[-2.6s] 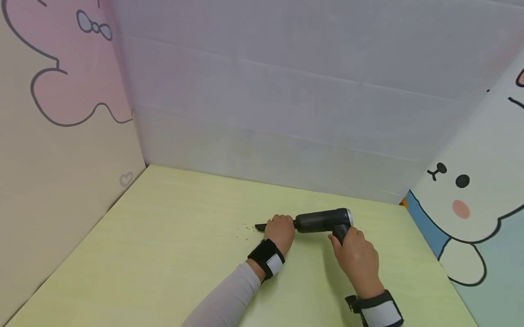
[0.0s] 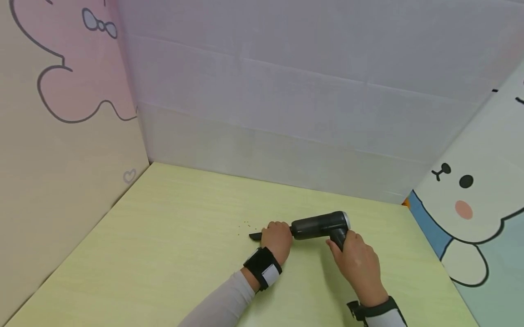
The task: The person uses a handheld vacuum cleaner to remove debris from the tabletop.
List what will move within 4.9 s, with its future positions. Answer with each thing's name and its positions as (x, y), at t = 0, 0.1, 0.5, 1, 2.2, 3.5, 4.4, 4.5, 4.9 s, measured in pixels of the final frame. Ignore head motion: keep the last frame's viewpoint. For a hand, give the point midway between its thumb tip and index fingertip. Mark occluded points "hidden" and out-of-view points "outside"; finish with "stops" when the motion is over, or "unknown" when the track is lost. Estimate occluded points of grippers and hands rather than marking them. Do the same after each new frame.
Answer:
left hand: (283, 234) (284, 233) (290, 229) (287, 226) (281, 227) stops
right hand: (337, 243) (338, 242) (343, 242) (339, 240) (332, 242) (332, 238) stops

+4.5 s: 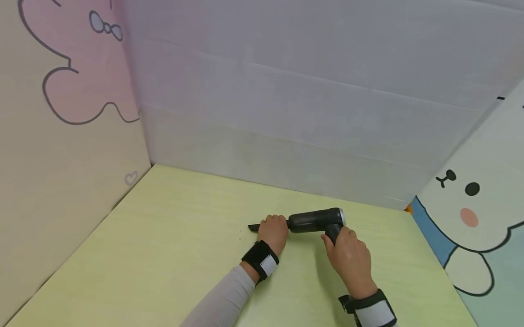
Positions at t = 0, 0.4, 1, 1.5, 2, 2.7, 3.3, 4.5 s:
black handheld vacuum cleaner: (314, 221) (315, 222) (323, 226) (325, 224) (315, 222) (310, 219) (306, 218) (306, 222)
left hand: (280, 226) (282, 228) (289, 234) (290, 231) (282, 229) (277, 226) (273, 225) (271, 231)
right hand: (331, 240) (333, 240) (343, 245) (344, 244) (334, 241) (329, 237) (325, 236) (326, 240)

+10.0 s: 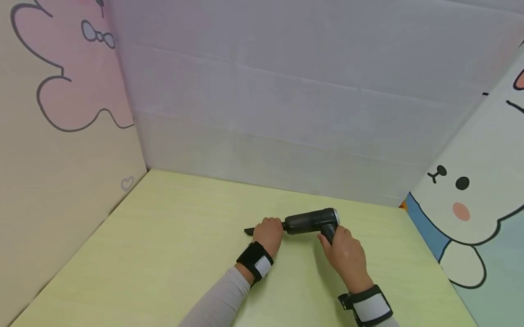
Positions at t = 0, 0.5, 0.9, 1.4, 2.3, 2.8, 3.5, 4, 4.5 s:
black handheld vacuum cleaner: (309, 222) (310, 222) (311, 221) (312, 221) (314, 222) (313, 225) (321, 232) (326, 233) (325, 234)
left hand: (275, 231) (276, 230) (277, 229) (279, 229) (280, 231) (279, 234) (285, 242) (289, 243) (288, 245)
right hand: (327, 239) (328, 238) (329, 238) (330, 239) (332, 240) (332, 242) (342, 249) (348, 249) (347, 251)

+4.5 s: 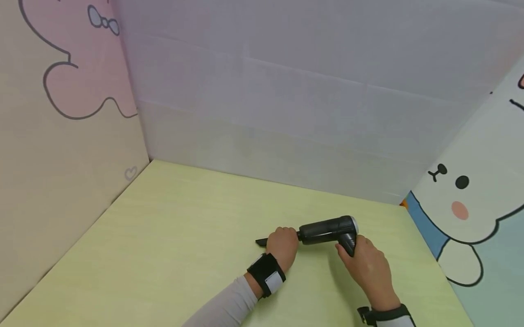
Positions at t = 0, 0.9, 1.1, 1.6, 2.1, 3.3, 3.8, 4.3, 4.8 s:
black handheld vacuum cleaner: (325, 231) (327, 237) (328, 237) (330, 235) (329, 234) (331, 228) (340, 226) (353, 223) (362, 224)
left hand: (289, 241) (291, 249) (293, 250) (294, 247) (294, 245) (293, 235) (301, 230) (316, 225) (326, 225)
right hand: (347, 247) (348, 252) (350, 254) (352, 252) (351, 250) (351, 247) (358, 245) (371, 243) (381, 242)

